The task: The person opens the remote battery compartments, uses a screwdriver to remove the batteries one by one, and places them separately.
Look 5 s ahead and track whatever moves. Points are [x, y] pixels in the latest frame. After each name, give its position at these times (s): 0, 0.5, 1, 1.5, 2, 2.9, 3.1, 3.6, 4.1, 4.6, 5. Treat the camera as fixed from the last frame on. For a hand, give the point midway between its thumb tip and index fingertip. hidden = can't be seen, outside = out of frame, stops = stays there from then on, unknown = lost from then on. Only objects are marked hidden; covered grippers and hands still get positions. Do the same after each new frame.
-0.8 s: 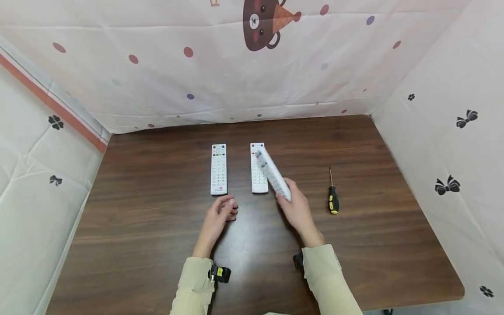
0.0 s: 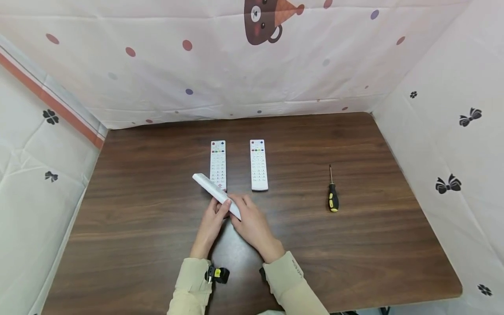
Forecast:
left hand: [226, 196] [220, 195] [215, 194] [220, 196] [224, 197] stops

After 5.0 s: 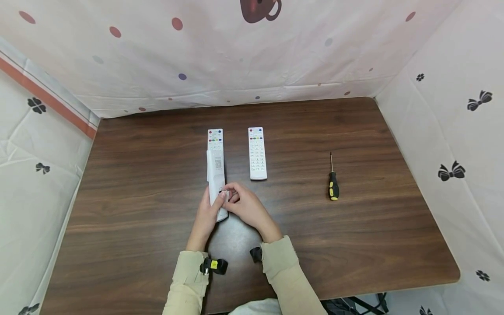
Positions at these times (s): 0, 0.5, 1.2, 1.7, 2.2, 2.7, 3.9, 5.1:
white battery cover: [223, 204] [225, 203] [238, 196] [265, 184] [300, 179] [306, 178] [307, 174] [308, 172]
right hand: [222, 198] [224, 196] [239, 188] [269, 175] [306, 174] [312, 175] [311, 173] [338, 174]

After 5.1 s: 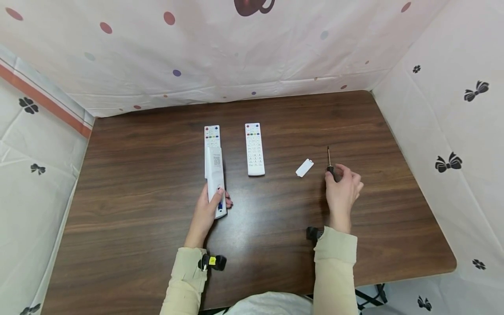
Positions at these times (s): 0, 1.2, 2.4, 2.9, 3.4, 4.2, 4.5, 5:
white remote control: [216, 181] [212, 181] [212, 179] [213, 178] [211, 177] [207, 176] stops
black and yellow screwdriver: [331, 170] [300, 165] [255, 191] [252, 204] [248, 203] [242, 203] stops
right hand: [335, 168] [303, 171] [261, 194] [256, 206] [251, 205] [244, 205] stops

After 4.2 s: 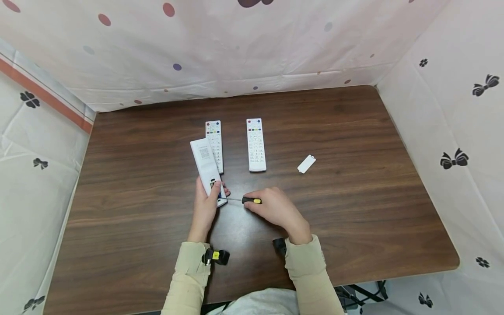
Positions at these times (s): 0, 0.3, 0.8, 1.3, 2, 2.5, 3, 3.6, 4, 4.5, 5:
white remote control: [208, 172] [207, 172] [206, 172] [205, 172] [206, 172] [206, 171] [204, 171] [205, 172] [206, 173] [217, 175] [219, 176]
black and yellow screwdriver: [243, 199] [243, 199] [242, 198] [242, 197] [242, 197] [242, 197] [243, 194] [243, 196] [248, 192] [246, 186] [244, 188]
right hand: [245, 202] [245, 201] [246, 199] [245, 199] [244, 198] [244, 198] [245, 196] [247, 198] [251, 194] [251, 188] [248, 190]

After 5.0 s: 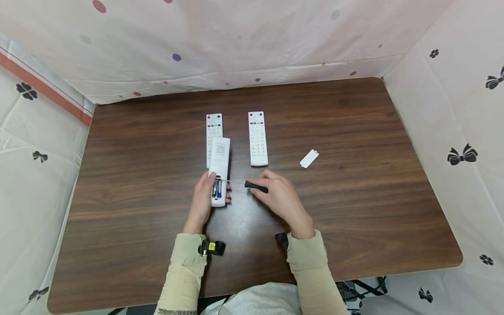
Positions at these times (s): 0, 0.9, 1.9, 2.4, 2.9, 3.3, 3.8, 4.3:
black and yellow screwdriver: [245, 184] [243, 184] [240, 183] [242, 185] [245, 185] [244, 184] [244, 182] [250, 173]
right hand: [249, 186] [248, 186] [244, 186] [247, 187] [249, 186] [249, 186] [249, 184] [255, 174]

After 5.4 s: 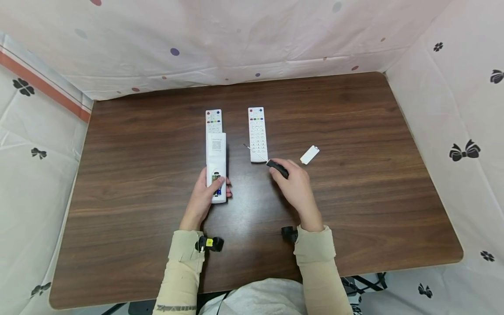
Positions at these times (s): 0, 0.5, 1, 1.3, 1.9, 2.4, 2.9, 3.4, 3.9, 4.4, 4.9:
white remote control: [217, 168] [217, 169] [219, 169] [220, 169] [272, 157] [296, 136] [300, 130] [303, 130] [303, 131] [300, 130] [296, 135]
black and yellow screwdriver: [268, 162] [292, 159] [318, 156] [318, 157] [323, 159] stops
green and black battery: [214, 184] [214, 185] [215, 184] [216, 184] [272, 171] hidden hidden hidden hidden [312, 142] [312, 142]
left hand: [221, 173] [220, 173] [220, 174] [222, 174] [273, 160] [296, 141] [305, 137] [308, 137] [308, 136] [303, 134] [295, 139]
right hand: [273, 164] [296, 159] [323, 159] [323, 160] [327, 162] stops

